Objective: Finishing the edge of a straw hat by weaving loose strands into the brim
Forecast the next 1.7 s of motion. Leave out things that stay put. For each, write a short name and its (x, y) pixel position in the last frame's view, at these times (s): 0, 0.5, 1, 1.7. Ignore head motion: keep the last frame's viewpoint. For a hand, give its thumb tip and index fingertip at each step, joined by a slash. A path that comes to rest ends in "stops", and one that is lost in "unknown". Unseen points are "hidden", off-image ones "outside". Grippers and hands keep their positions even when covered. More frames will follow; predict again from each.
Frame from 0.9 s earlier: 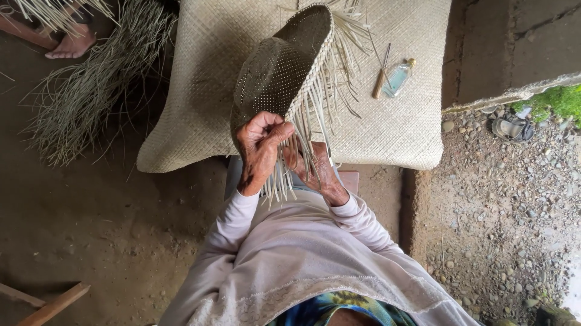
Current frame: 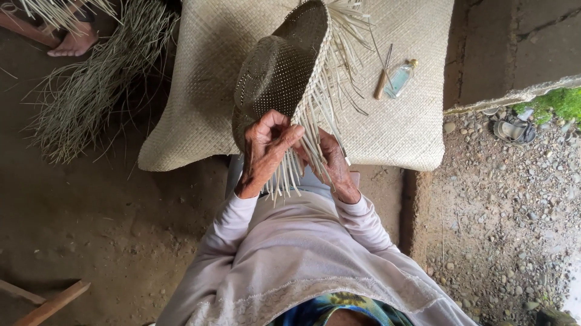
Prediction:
left hand: (304, 130)/(297, 130) (294, 124)/(286, 126) (296, 121)/(292, 117) (308, 129)/(303, 131)
right hand: (290, 146)/(295, 153) (291, 155)/(288, 154) (294, 158)/(294, 161) (293, 145)/(298, 155)

